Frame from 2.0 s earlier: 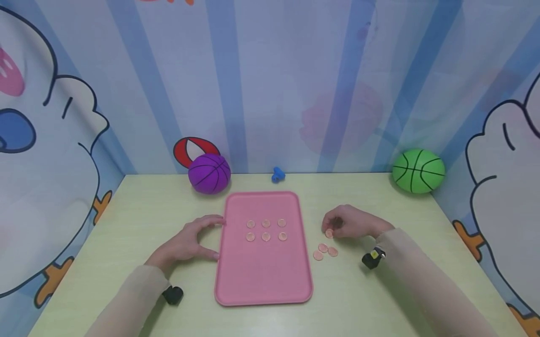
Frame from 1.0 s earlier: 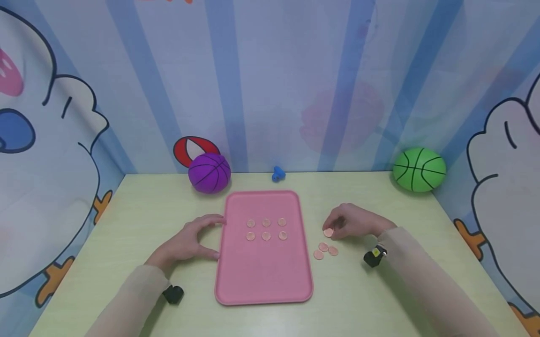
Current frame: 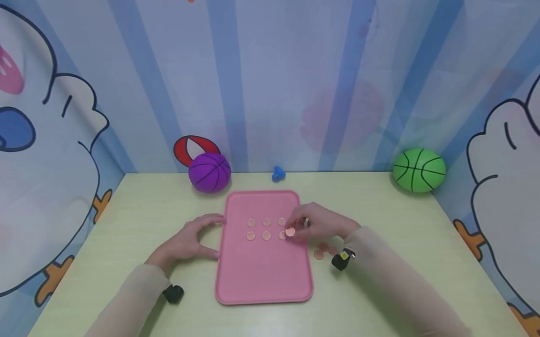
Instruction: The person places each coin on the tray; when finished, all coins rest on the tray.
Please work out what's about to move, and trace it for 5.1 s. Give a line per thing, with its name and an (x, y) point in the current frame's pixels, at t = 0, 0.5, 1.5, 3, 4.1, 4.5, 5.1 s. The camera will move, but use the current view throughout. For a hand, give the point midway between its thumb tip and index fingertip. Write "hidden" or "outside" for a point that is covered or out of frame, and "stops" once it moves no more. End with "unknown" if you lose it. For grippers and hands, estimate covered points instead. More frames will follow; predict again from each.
copper coin: (290, 231) (265, 241) (253, 249) stops
right hand: (287, 228) (265, 237) (254, 242) (284, 228) (326, 243) (326, 241) (326, 239)

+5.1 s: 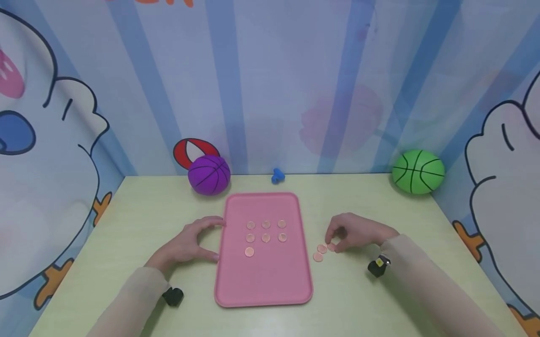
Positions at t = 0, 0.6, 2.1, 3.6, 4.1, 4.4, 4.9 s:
copper coin: (332, 247) (331, 246) (331, 242) (332, 242) (326, 237) (317, 235) (293, 239)
right hand: (326, 241) (327, 241) (325, 236) (325, 237) (320, 234) (312, 232) (289, 236)

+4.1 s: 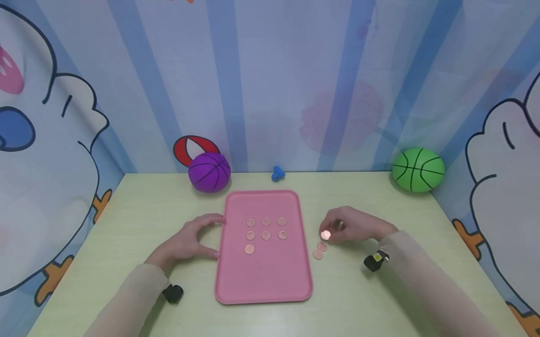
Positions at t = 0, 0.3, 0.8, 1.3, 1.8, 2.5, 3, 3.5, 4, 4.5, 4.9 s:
copper coin: (326, 235) (317, 233) (293, 237) (276, 245) (273, 248) (269, 249) stops
right hand: (320, 232) (312, 230) (289, 234) (274, 240) (271, 242) (268, 242) (266, 241) (269, 238) (296, 226) (318, 234) (318, 239)

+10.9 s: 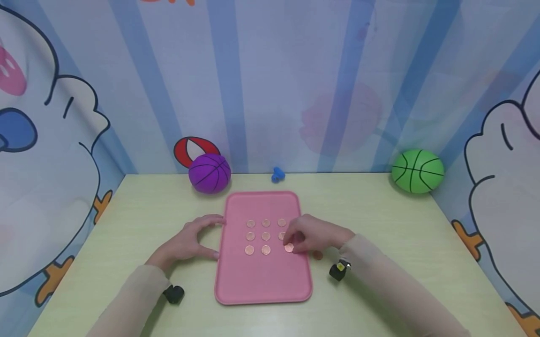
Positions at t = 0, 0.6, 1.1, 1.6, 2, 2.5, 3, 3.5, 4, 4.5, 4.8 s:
right hand: (286, 241) (285, 242) (283, 243) (282, 243) (284, 238) (304, 238) (312, 247) stops

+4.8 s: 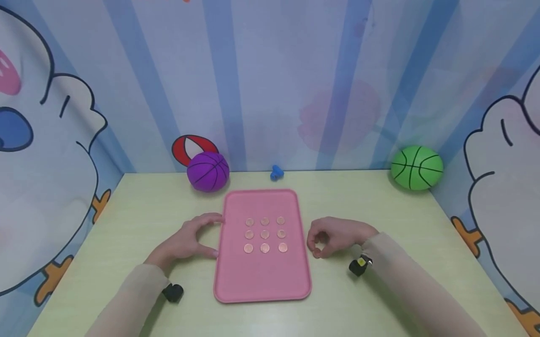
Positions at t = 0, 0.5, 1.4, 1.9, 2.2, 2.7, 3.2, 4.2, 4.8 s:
copper coin: (316, 253) (317, 253) (316, 246) (317, 246) (316, 246) (313, 238) (291, 236) (254, 263) (249, 263)
right hand: (313, 248) (313, 249) (309, 240) (311, 241) (310, 242) (307, 235) (287, 232) (254, 256) (250, 256)

